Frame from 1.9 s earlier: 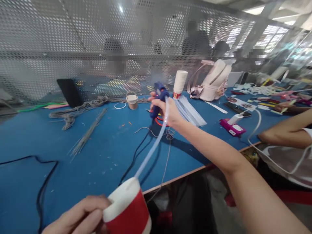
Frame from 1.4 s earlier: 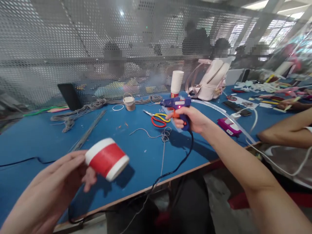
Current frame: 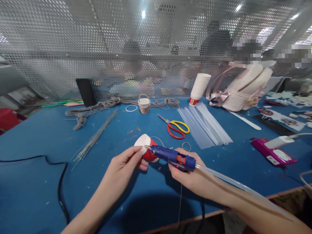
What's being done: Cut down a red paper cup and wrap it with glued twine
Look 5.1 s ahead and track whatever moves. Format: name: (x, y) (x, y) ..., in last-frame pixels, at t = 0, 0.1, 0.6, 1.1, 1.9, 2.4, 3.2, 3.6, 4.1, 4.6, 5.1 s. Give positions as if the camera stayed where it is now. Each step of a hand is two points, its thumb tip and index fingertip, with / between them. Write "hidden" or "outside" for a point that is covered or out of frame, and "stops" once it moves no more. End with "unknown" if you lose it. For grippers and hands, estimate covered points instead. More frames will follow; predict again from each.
cut-down red and white paper cup: (148, 149) (147, 149) (147, 150) (149, 152) (150, 156) (150, 157) (151, 154) (151, 156) (151, 157) (151, 158) (151, 160)
blue hot glue gun: (173, 157) (173, 158) (174, 161) (176, 157) (179, 154) (178, 157) (181, 152) (180, 154) (182, 151) (183, 150) (182, 147)
left hand: (145, 151)/(147, 151) (145, 151)/(148, 151) (146, 152)/(148, 152) (147, 154)/(148, 148) (145, 154)/(148, 150) (145, 155)/(148, 150) (143, 156)/(144, 154) (141, 158)/(145, 152) (140, 160)/(145, 153) (139, 163)/(147, 159) (138, 163)/(147, 157)
right hand: (171, 167)/(173, 169) (171, 167)/(173, 169) (171, 168)/(175, 171) (172, 166)/(178, 169) (174, 162)/(181, 167) (174, 165)/(180, 169) (176, 160)/(182, 164) (177, 162)/(183, 167) (177, 160)/(184, 167) (178, 159)/(188, 169) (177, 158)/(186, 166)

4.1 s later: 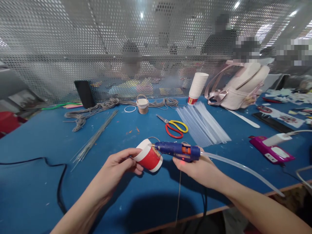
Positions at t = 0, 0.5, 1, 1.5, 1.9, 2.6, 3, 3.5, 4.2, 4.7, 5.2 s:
cut-down red and white paper cup: (149, 157) (149, 158) (149, 160) (150, 162) (130, 162) (85, 159) (93, 154) (101, 154) (103, 159) (104, 160) (104, 164)
blue hot glue gun: (178, 150) (179, 150) (179, 147) (179, 146) (180, 142) (120, 157) (125, 161) (125, 161) hidden hidden hidden
loose piece of grey twine: (179, 185) (179, 185) (179, 185) (179, 185) (179, 185) (179, 185) (179, 185) (165, 163) (142, 167) (139, 169) (140, 169)
left hand: (138, 160)/(144, 153) (137, 163)/(145, 159) (136, 163)/(145, 157) (137, 165)/(146, 162) (117, 169)/(123, 157) (69, 172)/(70, 162) (81, 164)/(81, 156) (91, 160)/(93, 153) (102, 163)/(108, 158) (103, 162)/(112, 158) (101, 164)/(106, 169)
right hand: (175, 160)/(182, 167) (176, 158)/(185, 168) (175, 158)/(184, 166) (175, 158)/(183, 164) (173, 153)/(176, 157) (129, 165)/(130, 157) (142, 143)/(138, 140) (141, 126)/(140, 129) (102, 160)/(111, 161) (100, 162)/(111, 161) (102, 159)/(106, 162)

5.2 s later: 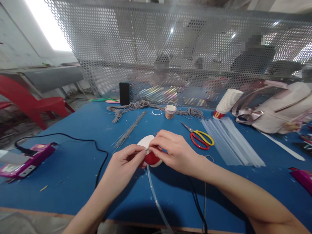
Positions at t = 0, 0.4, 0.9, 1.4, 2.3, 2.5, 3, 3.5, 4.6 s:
cut-down red and white paper cup: (150, 151) (150, 153) (151, 155) (149, 153) (142, 149) (142, 150) (144, 152) (145, 155) (144, 156)
loose piece of grey twine: (208, 159) (208, 157) (207, 183) (212, 158) (214, 162) (212, 161) (212, 162) (210, 162) (209, 164)
left hand: (147, 151)/(149, 156) (145, 152)/(147, 159) (145, 153)/(146, 162) (144, 154)/(148, 156) (140, 150)/(142, 151) (139, 150)/(140, 152) (143, 152)/(144, 157) (139, 154)/(139, 160) (140, 157)/(141, 163)
right hand: (151, 147)/(150, 150) (153, 145)/(151, 147) (154, 146)/(149, 149) (154, 149)/(152, 155) (150, 151)/(146, 151) (151, 148)/(148, 153) (150, 148)/(150, 154) (149, 149)/(150, 155) (148, 150)/(148, 157)

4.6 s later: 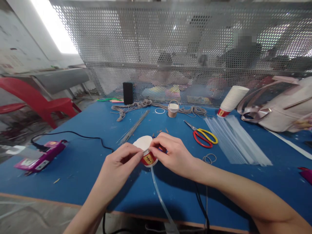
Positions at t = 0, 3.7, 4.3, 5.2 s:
cut-down red and white paper cup: (147, 152) (189, 40) (169, 130) (164, 133)
blue hot glue gun: hidden (196, 112) (185, 131) (183, 148)
loose piece of grey twine: (209, 159) (192, 87) (199, 160) (212, 181)
left hand: (143, 154)/(145, 159) (171, 58)/(176, 56) (163, 126)/(162, 130) (162, 134)/(163, 136)
right hand: (151, 147)/(151, 153) (192, 122)/(189, 119) (184, 139)/(182, 135) (179, 152)/(180, 152)

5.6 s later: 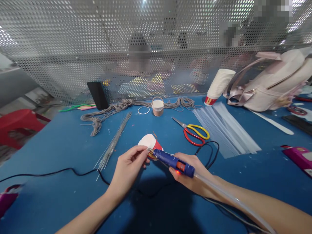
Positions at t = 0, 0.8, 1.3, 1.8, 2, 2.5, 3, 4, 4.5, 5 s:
cut-down red and white paper cup: (150, 146) (150, 146) (151, 148) (153, 149) (153, 150) (153, 151) (154, 152) (154, 151) (155, 153) (151, 148)
blue hot glue gun: (174, 162) (175, 163) (179, 156) (182, 154) (181, 159) (182, 159) (184, 149) (182, 156) (185, 148) (176, 143)
loose piece of grey twine: (212, 202) (213, 203) (201, 193) (202, 193) (205, 196) (203, 197) (204, 193) (204, 192) (206, 189) (201, 183)
left hand: (150, 151)/(150, 151) (150, 150)/(151, 153) (149, 151)/(150, 153) (147, 152)/(152, 152) (146, 152)/(152, 152) (145, 153)/(151, 153) (145, 154)/(151, 153) (148, 153)/(153, 154) (146, 153)/(150, 152) (141, 148)/(143, 146)
right hand: (172, 169)/(171, 168) (173, 170)/(176, 172) (175, 163)/(182, 167) (178, 160)/(189, 166) (177, 166)/(185, 170) (177, 166)/(187, 170) (179, 156)/(193, 163) (178, 163)/(188, 168) (179, 158)/(192, 163) (177, 152)/(178, 149)

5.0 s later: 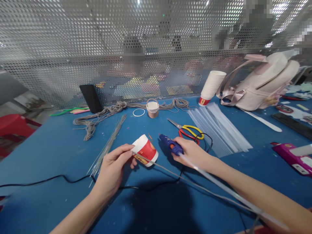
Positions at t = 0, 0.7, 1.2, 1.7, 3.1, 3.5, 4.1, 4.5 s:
cut-down red and white paper cup: (145, 151) (143, 150) (142, 148) (144, 150) (148, 157) (149, 157) stops
blue hot glue gun: (171, 145) (164, 139) (166, 138) stops
loose piece of grey twine: (195, 184) (181, 176) (182, 192) (183, 193) (189, 187) (191, 186) (192, 181) (192, 180)
left hand: (135, 152)/(137, 149) (134, 151)/(138, 151) (140, 153)/(144, 152) (142, 155)/(146, 157) (145, 156)/(148, 157) (144, 157)/(146, 158) (141, 156)/(144, 158) (140, 157)/(143, 159)
right hand: (173, 154)/(173, 150) (170, 140)/(163, 135) (147, 158)/(148, 160) (151, 157)/(153, 163) (151, 149)/(150, 155) (152, 148)/(151, 152) (152, 146)/(148, 147) (154, 145)/(147, 148)

